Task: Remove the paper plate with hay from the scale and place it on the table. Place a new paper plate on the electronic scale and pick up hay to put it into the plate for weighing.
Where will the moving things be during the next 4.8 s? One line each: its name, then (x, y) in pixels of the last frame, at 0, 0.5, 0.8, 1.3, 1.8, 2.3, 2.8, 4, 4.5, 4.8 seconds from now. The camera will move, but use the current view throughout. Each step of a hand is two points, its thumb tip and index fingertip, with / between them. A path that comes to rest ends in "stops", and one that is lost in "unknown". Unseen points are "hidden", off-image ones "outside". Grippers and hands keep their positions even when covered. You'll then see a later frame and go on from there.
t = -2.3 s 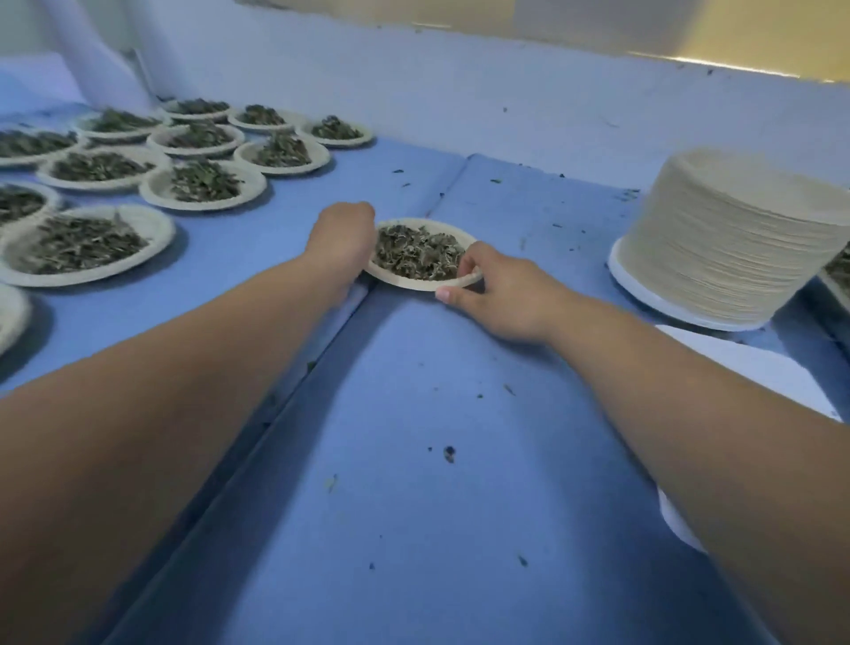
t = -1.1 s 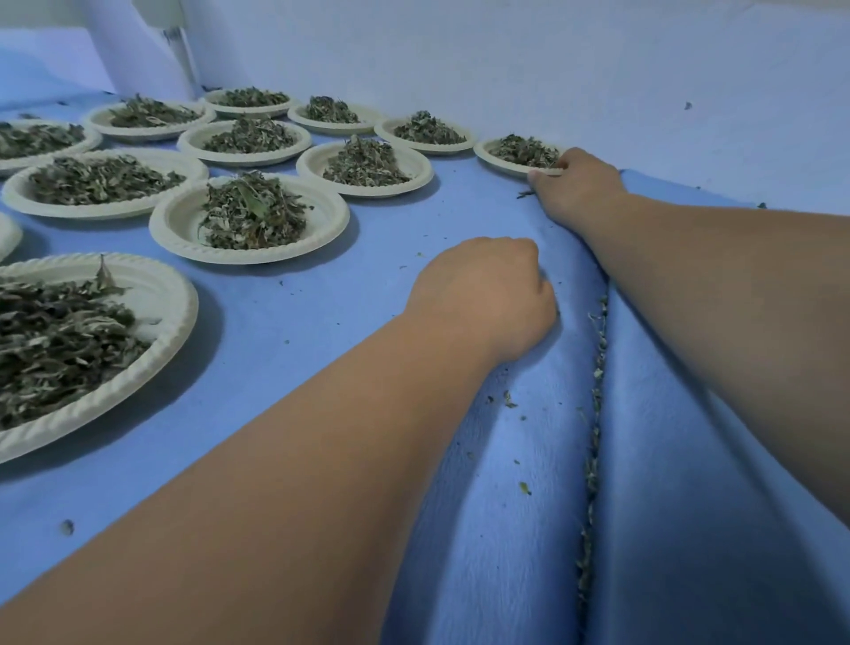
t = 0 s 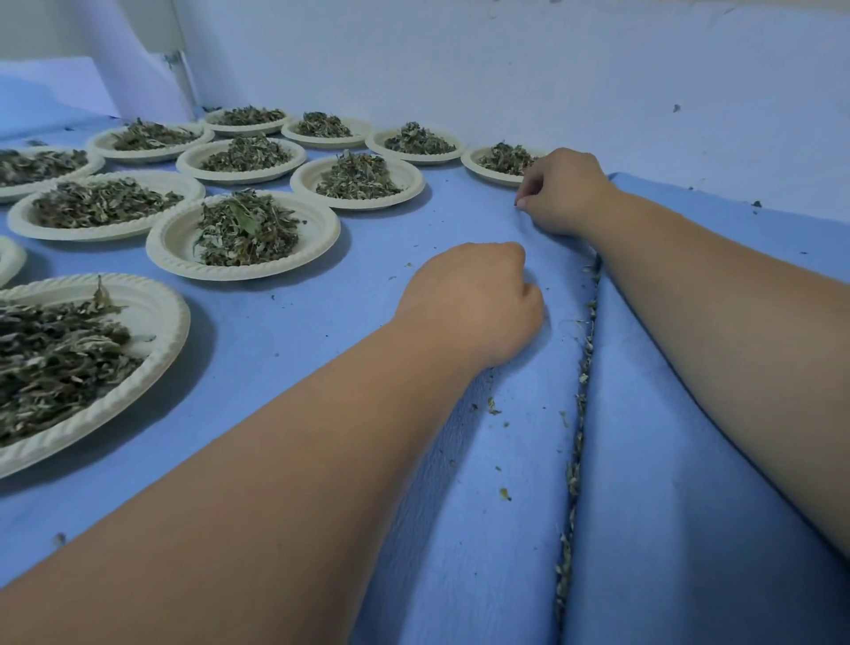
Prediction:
left hand: (514, 271)/(506, 268) (509, 279)/(500, 279) (673, 296)/(681, 225) unknown
right hand: (529, 197)/(518, 202) (607, 225)/(594, 220) outside unknown

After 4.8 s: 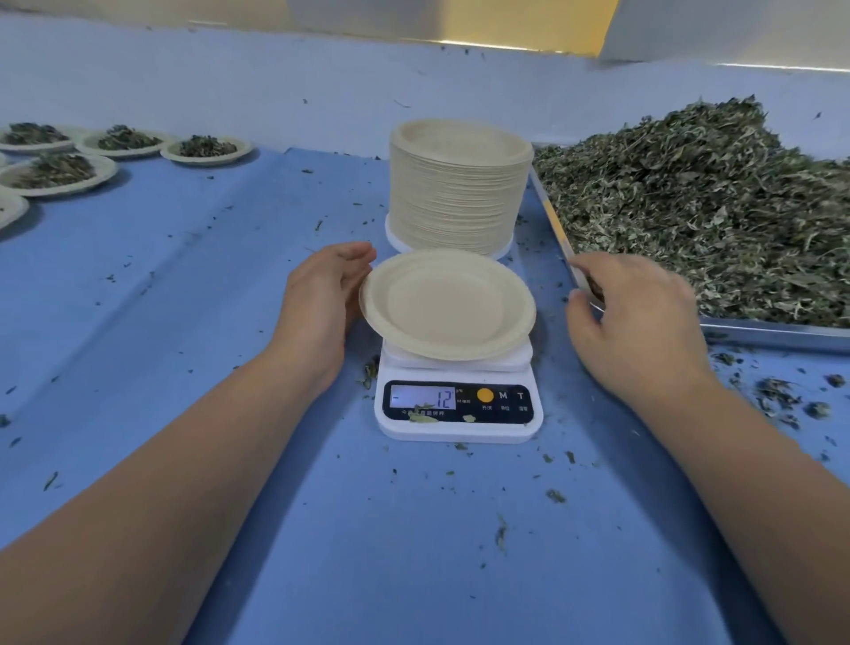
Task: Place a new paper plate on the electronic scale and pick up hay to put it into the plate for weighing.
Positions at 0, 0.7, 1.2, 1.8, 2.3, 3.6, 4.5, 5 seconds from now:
beige paper plate: (448, 303) (448, 303) (448, 303) (448, 303) (448, 303) (448, 303) (440, 308) (311, 234)
handful of dried green hay: hidden hidden (619, 263) (644, 236) (501, 199) (444, 303) (429, 303) (300, 230)
left hand: (344, 270)/(369, 252) (381, 278)/(388, 283) (381, 280)/(390, 255) (378, 278)/(397, 264) (372, 273)/(390, 249) (358, 274)/(381, 256) (373, 265)/(379, 259) (219, 192)/(251, 196)
right hand: (581, 291)/(579, 264) (556, 280)/(598, 304) (604, 253)/(607, 280) (628, 223)/(624, 251) (476, 175)/(478, 200) (546, 266)/(582, 278) (499, 301)/(496, 308) (312, 275)/(361, 262)

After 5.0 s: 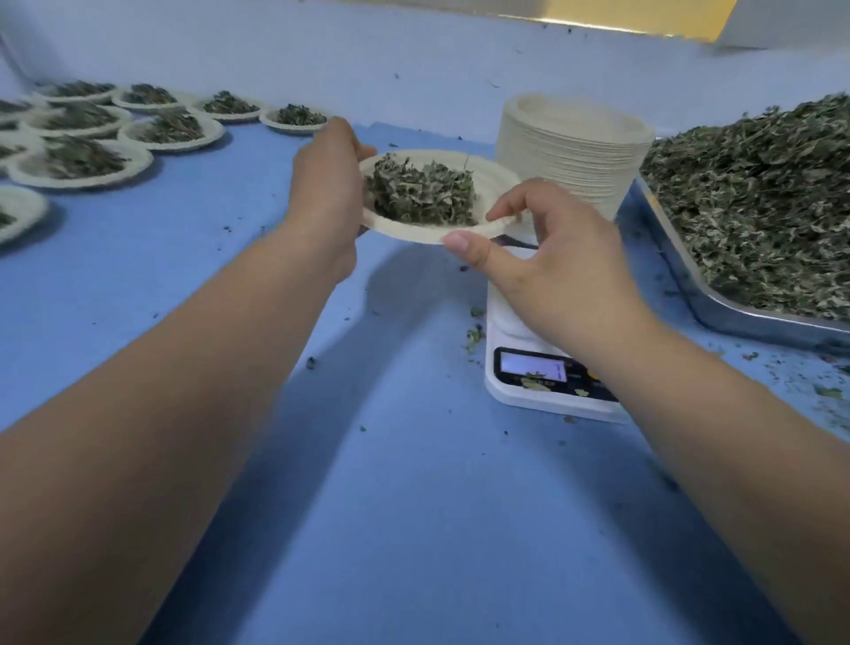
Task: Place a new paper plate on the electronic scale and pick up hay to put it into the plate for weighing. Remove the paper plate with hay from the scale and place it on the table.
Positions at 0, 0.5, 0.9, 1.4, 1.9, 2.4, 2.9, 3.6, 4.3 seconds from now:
beige paper plate: (436, 195) (268, 196) (250, 160) (249, 143) (256, 144) stops
handful of dried green hay: (422, 192) (264, 196) (247, 160) (245, 142) stops
beige paper plate: (579, 121) (579, 121) (579, 121) (579, 121) (579, 121) (579, 121) (594, 128) (595, 128) (588, 121)
left hand: (350, 148)/(375, 156) (188, 191)/(201, 199) (181, 184)/(175, 200) (189, 193)/(202, 202) (264, 171)/(269, 166) (471, 143)/(489, 95) (570, 137)/(581, 147) (571, 127)/(605, 127) (558, 108)/(582, 103)
right hand: (451, 231)/(491, 224) (258, 214)/(300, 211) (242, 175)/(281, 174) (240, 154)/(289, 138) (286, 135)/(307, 127) (568, 206)/(567, 176) (719, 265)/(725, 286) (720, 266)/(720, 296) (721, 270)/(721, 301)

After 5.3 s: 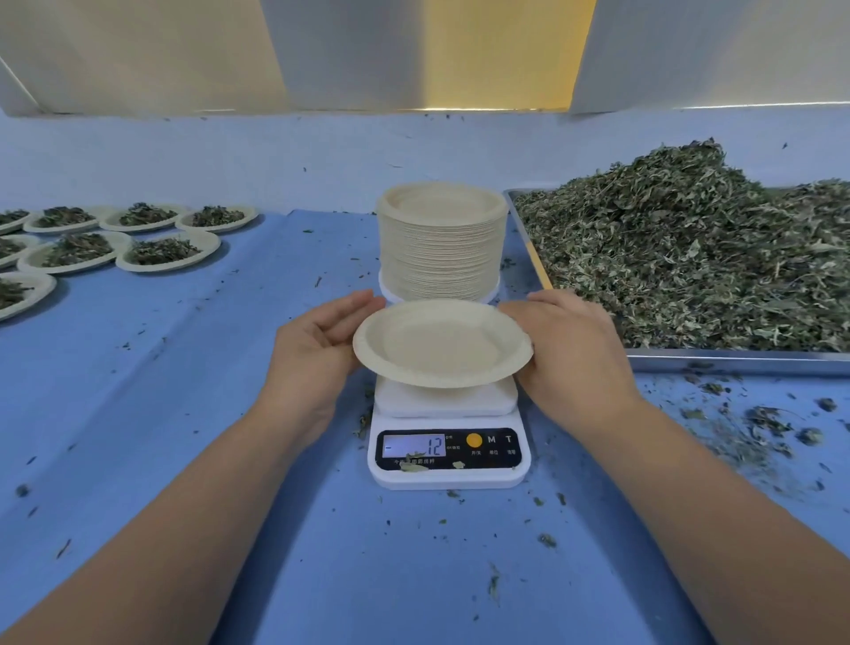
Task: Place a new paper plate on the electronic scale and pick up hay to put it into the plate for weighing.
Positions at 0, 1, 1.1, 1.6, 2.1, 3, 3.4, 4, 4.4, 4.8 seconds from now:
handful of dried green hay: hidden hidden hidden hidden hidden (586, 281) (555, 272) (422, 367) stops
left hand: (369, 350)/(367, 297) (345, 298)/(361, 296) (347, 298)/(361, 297) (352, 302)/(366, 301) (356, 304)/(365, 302) (357, 308)/(370, 302) (362, 309)/(378, 306) (359, 308)/(376, 303) (364, 309)/(378, 314) (362, 314)/(378, 309)
right hand: (517, 350)/(497, 334) (571, 347)/(538, 300) (572, 330)/(546, 295) (550, 265)/(565, 280) (555, 283)/(580, 292) (584, 264)/(600, 294) (563, 221)/(573, 252) (422, 276)/(430, 285) (520, 334)/(504, 329) (513, 343)/(500, 346)

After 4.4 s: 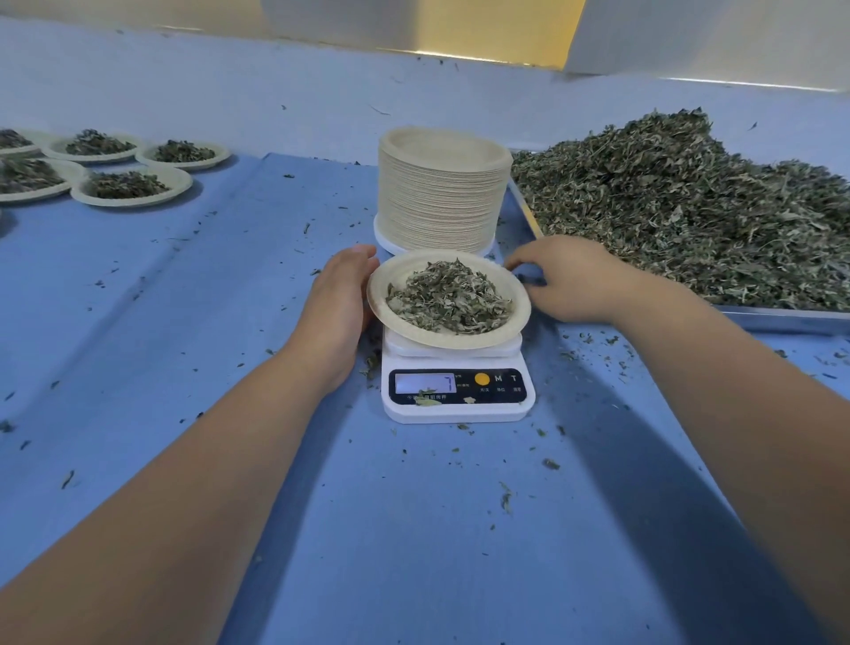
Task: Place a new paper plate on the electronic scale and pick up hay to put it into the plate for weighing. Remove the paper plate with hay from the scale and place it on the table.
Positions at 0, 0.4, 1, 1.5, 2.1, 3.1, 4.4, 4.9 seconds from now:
beige paper plate: (449, 299) (449, 299) (449, 299) (449, 299) (449, 299) (449, 299) (434, 282) (170, 288)
handful of dried green hay: (449, 298) (449, 298) (449, 298) (449, 298) (449, 298) (449, 298) (434, 287) (135, 298)
left hand: (373, 250)/(382, 259) (371, 256)/(381, 254) (373, 254)/(381, 267) (373, 255)/(385, 268) (372, 257)/(383, 255) (376, 259)/(386, 257) (364, 250)/(374, 265) (27, 293)/(66, 276)
right hand: (520, 285)/(503, 280) (511, 294)/(497, 298) (512, 226)/(500, 216) (576, 254)/(561, 235) (423, 277)/(416, 272) (583, 256)/(585, 231) (513, 260)/(507, 236) (253, 288)/(241, 286)

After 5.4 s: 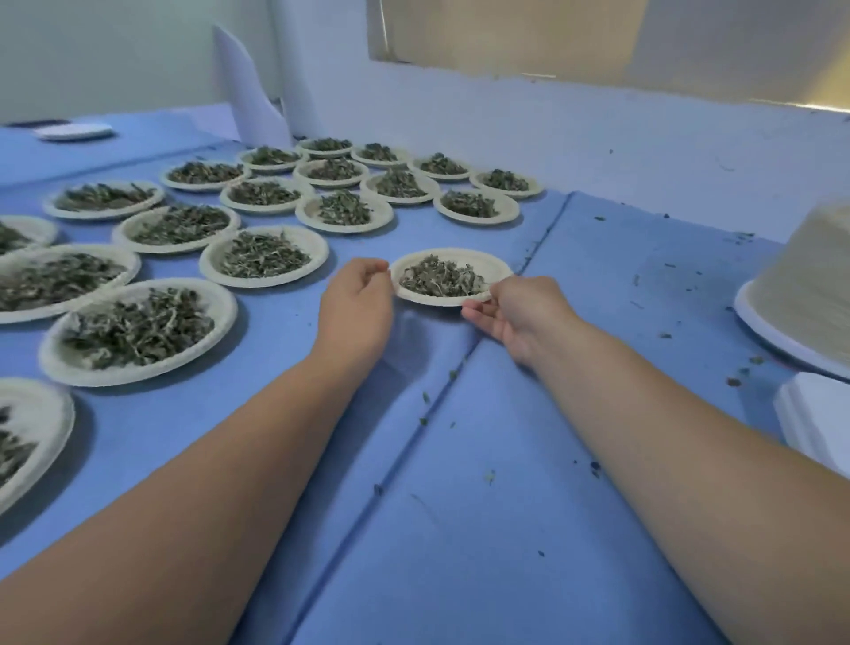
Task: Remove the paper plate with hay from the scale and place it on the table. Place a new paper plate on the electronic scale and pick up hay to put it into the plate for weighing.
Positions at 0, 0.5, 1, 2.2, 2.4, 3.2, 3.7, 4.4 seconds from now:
beige paper plate: (452, 277) (426, 237) (448, 230) stops
handful of dried green hay: (442, 277) (419, 235) (437, 232) stops
beige paper plate: (837, 226) (837, 226) (837, 226) outside (845, 234) outside (832, 244) (746, 401)
left hand: (380, 277)/(390, 264) (380, 279)/(394, 266) (526, 309)/(550, 277) outside outside outside outside (804, 380)/(818, 346)
right hand: (491, 296)/(485, 285) (464, 263)/(456, 253) (526, 269)/(524, 262) outside outside outside outside outside

